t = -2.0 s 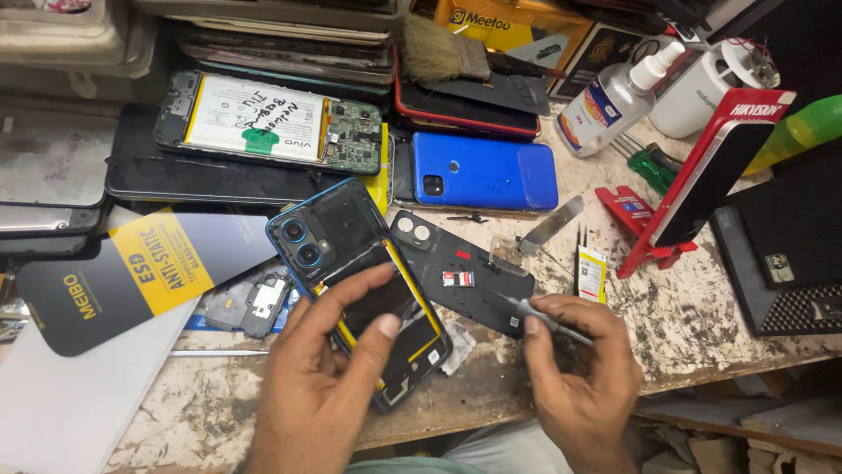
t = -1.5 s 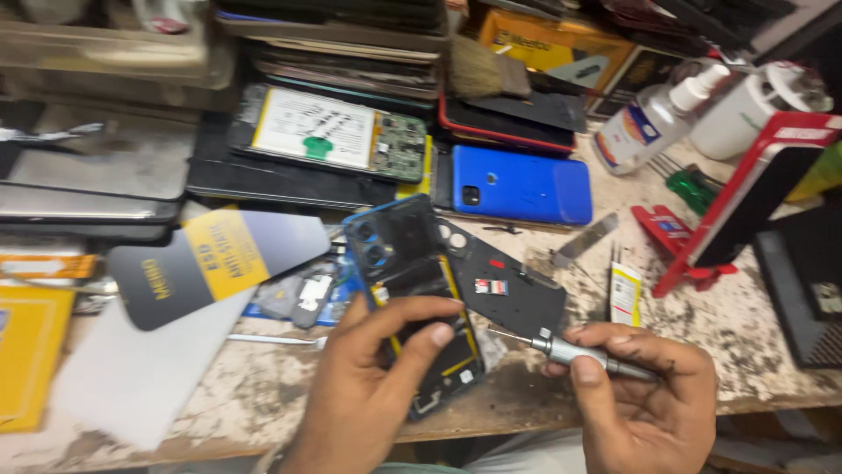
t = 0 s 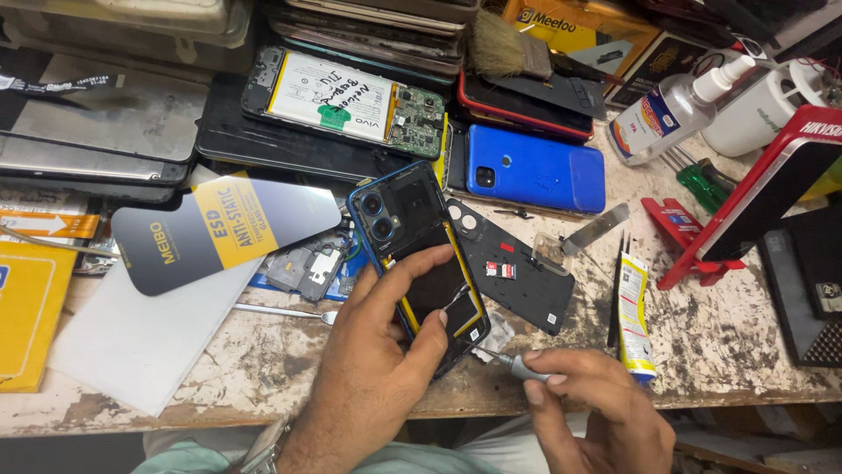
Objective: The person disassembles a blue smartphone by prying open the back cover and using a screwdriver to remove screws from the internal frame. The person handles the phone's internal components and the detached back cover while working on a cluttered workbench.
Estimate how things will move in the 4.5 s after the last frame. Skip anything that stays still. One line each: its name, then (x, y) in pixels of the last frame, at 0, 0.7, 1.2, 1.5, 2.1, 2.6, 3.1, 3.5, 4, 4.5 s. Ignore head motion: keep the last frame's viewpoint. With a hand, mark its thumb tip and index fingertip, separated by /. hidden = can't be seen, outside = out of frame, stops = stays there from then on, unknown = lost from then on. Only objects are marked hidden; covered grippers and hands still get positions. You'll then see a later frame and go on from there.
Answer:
blue smartphone with exposed back: (418, 269) (419, 269) (408, 268) (401, 268) (402, 269) (404, 274) (406, 279) (427, 287) stops
silver precision screwdriver: (533, 370) (521, 373) (519, 372) (502, 371) (520, 371) (599, 348) (573, 332) (562, 357) (550, 357) (587, 342)
left hand: (441, 315)/(449, 246) (440, 319)/(447, 258) (437, 312)/(444, 242) (425, 321)/(429, 253) (425, 326)/(429, 254) (428, 330)/(427, 259) (436, 319)/(442, 287) (458, 323)/(462, 306) (453, 320)/(461, 314) (447, 315)/(455, 311)
right hand: (532, 384)/(566, 380) (515, 385)/(540, 370) (512, 402)/(512, 371) (510, 393)/(521, 367) (512, 393)/(519, 363) (565, 351)/(610, 337) (560, 333)/(597, 319) (547, 359)/(605, 355) (540, 359)/(594, 355) (549, 320)/(570, 286)

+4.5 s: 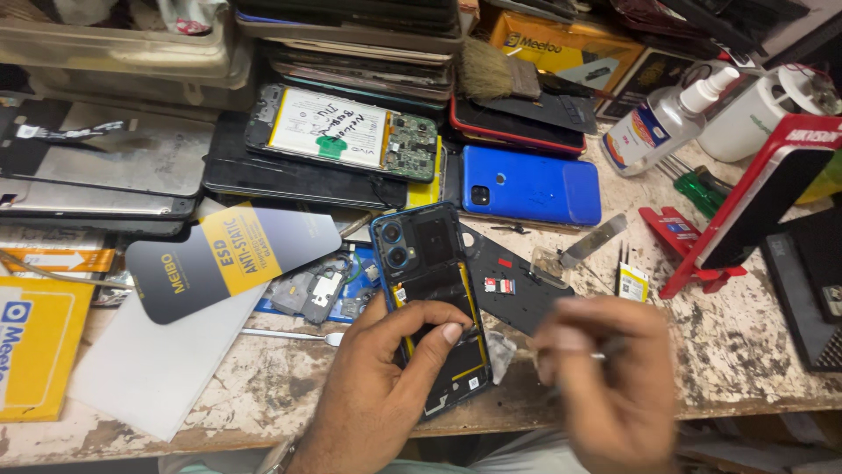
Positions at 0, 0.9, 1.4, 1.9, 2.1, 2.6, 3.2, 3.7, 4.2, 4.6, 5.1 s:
blue smartphone with exposed back: (430, 308) (442, 320) (434, 321) (433, 321) (433, 321) (432, 320) (420, 293) (421, 293) (421, 293) (417, 294) (406, 293)
silver precision screwdriver: (589, 354) (520, 371) (534, 361) (549, 349) (549, 350) (548, 345) (561, 396) (544, 386) (529, 380) (522, 375) (513, 369)
left hand: (450, 331)/(458, 326) (457, 343)/(459, 336) (442, 327)/(451, 325) (444, 331)/(450, 324) (442, 328)/(450, 324) (445, 330)/(453, 326) (438, 329)/(447, 268) (433, 332)/(444, 269) (435, 332)/(441, 273) (425, 336)/(435, 275) (419, 334)/(429, 272)
right hand: (551, 333)/(570, 298) (508, 342)/(518, 333) (626, 340)/(579, 367) (532, 355)/(589, 344) (534, 357)/(588, 348) (529, 354)/(588, 341) (550, 404)/(596, 391) (527, 394)/(566, 381) (538, 408)/(541, 374) (522, 397)/(514, 350) (505, 404)/(507, 360)

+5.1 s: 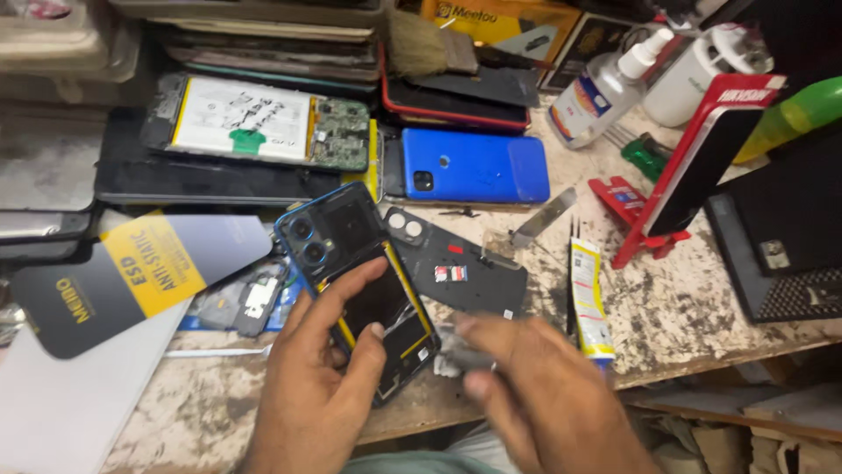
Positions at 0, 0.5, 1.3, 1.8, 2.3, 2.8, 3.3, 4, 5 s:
blue smartphone with exposed back: (358, 290) (357, 289) (367, 293) (374, 295) (376, 293) (387, 295) (386, 297) (387, 297) (371, 271)
silver precision screwdriver: (471, 357) (471, 361) (531, 283) (535, 287) (513, 275) (509, 311) (508, 320) (498, 336) (495, 368)
left hand: (376, 330)/(381, 265) (377, 332)/(381, 269) (385, 328)/(390, 263) (402, 317)/(408, 291) (404, 314)/(411, 290) (415, 318)/(422, 303) (408, 311)/(412, 306) (404, 311)/(412, 304) (389, 311)/(389, 245)
right hand: (467, 393)/(464, 349) (467, 374)/(471, 334) (507, 291)/(531, 264) (515, 294)/(549, 268) (494, 277)/(511, 258) (505, 312)/(540, 293) (499, 321)/(539, 306) (479, 340)/(519, 322) (486, 376)/(521, 367)

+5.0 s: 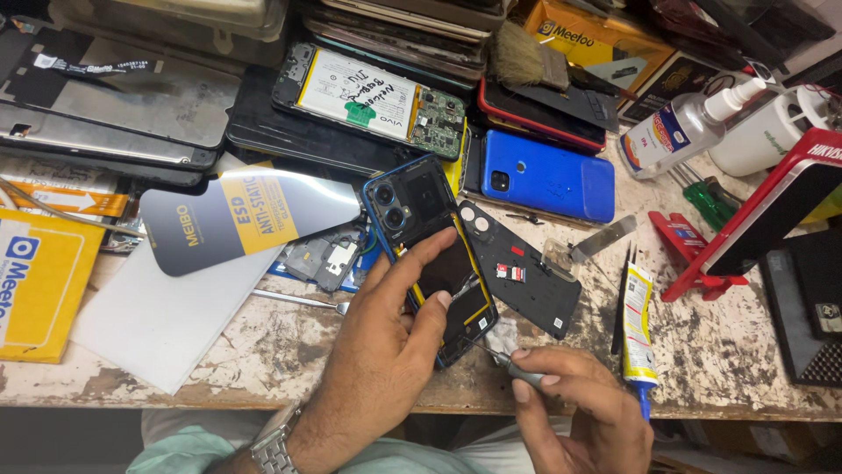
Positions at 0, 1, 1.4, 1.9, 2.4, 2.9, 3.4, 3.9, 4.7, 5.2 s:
blue smartphone with exposed back: (429, 258) (433, 261) (431, 262) (422, 260) (416, 262) (410, 266) (414, 268) (413, 270) (435, 281) (437, 284)
silver precision screwdriver: (529, 374) (513, 363) (506, 366) (505, 359) hidden hidden hidden (552, 332) (543, 339) (541, 342)
left hand: (440, 299)/(449, 237) (449, 315)/(457, 238) (446, 316)/(451, 238) (441, 317)/(442, 242) (428, 323)/(435, 238) (429, 323)/(434, 236) (429, 328)/(433, 241) (436, 317)/(441, 262) (463, 311)/(466, 304) (461, 312)/(465, 306)
right hand: (517, 381)/(558, 377) (505, 386)/(519, 341) (517, 390)/(513, 336) (508, 398)/(502, 343) (486, 392)/(483, 353) (483, 390)/(479, 354) (487, 391)/(498, 366) (535, 329)/(556, 316) (539, 338)/(565, 325) (530, 343)/(561, 327)

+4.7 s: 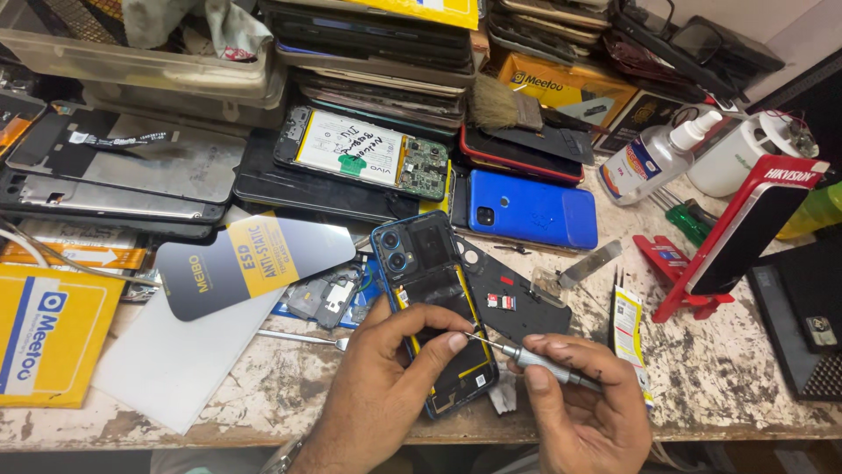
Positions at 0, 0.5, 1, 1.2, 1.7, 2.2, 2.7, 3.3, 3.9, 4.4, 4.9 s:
blue smartphone with exposed back: (433, 312) (435, 315) (420, 287) (418, 286) (420, 286) (413, 288) (407, 289) stops
silver precision screwdriver: (542, 365) (540, 368) (517, 404) (508, 403) (483, 400) (474, 400) hidden hidden hidden hidden (573, 363)
left hand: (460, 341)/(464, 334) (459, 342)/(463, 335) (436, 339)/(439, 262) (434, 339)/(440, 265) (435, 338)/(440, 265) (428, 343)/(434, 262) (428, 339)/(428, 260) (426, 343)/(427, 265) (419, 351)/(416, 274) (417, 357)/(415, 272) (422, 349)/(417, 264)
right hand: (538, 364)/(562, 350) (530, 369)/(557, 352) (518, 410)/(545, 397) (504, 408)/(529, 399) (483, 416)/(491, 398) (483, 432)/(475, 379) (482, 459)/(452, 411) (481, 444)/(461, 403) (458, 431)/(457, 397) (451, 445)/(444, 416) (545, 361)/(569, 354)

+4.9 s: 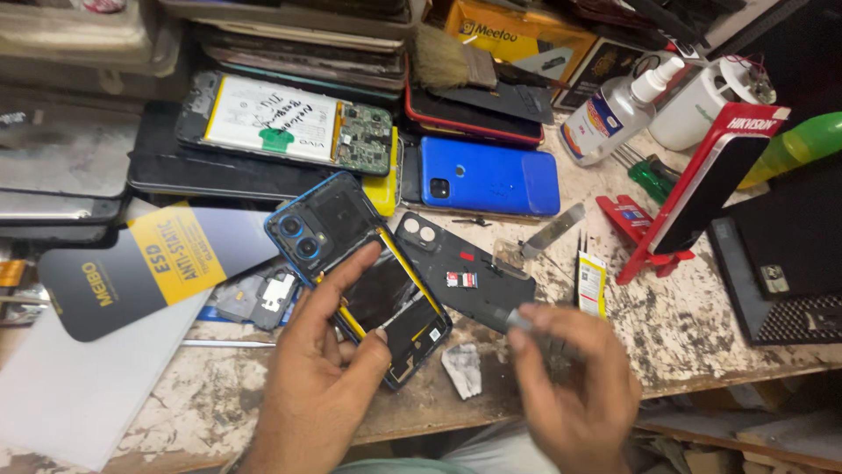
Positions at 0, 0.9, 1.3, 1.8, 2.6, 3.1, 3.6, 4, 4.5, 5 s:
blue smartphone with exposed back: (358, 278) (382, 286) (384, 287) (388, 292) (414, 322) (413, 324) (410, 324) (409, 324) (402, 322) (395, 319)
silver precision screwdriver: (539, 336) (506, 335) (499, 339) (506, 342) (479, 309) (464, 300) (452, 294) (453, 292) (442, 288) (540, 248)
left hand: (383, 335)/(371, 246) (418, 322)/(423, 304) (412, 319)/(420, 308) (416, 322)/(427, 303) (419, 335)/(438, 313) (419, 342)/(436, 316) (416, 339)/(433, 313) (414, 340)/(430, 314) (409, 340)/(425, 312) (402, 333)/(415, 304)
right hand: (512, 335)/(535, 327) (493, 342)/(532, 326) (485, 344)/(522, 329) (491, 345)/(528, 331) (474, 323)/(501, 309) (471, 331)/(455, 272) (473, 319)/(457, 259) (463, 316)/(450, 264) (461, 313)/(446, 277) (530, 265)/(556, 228)

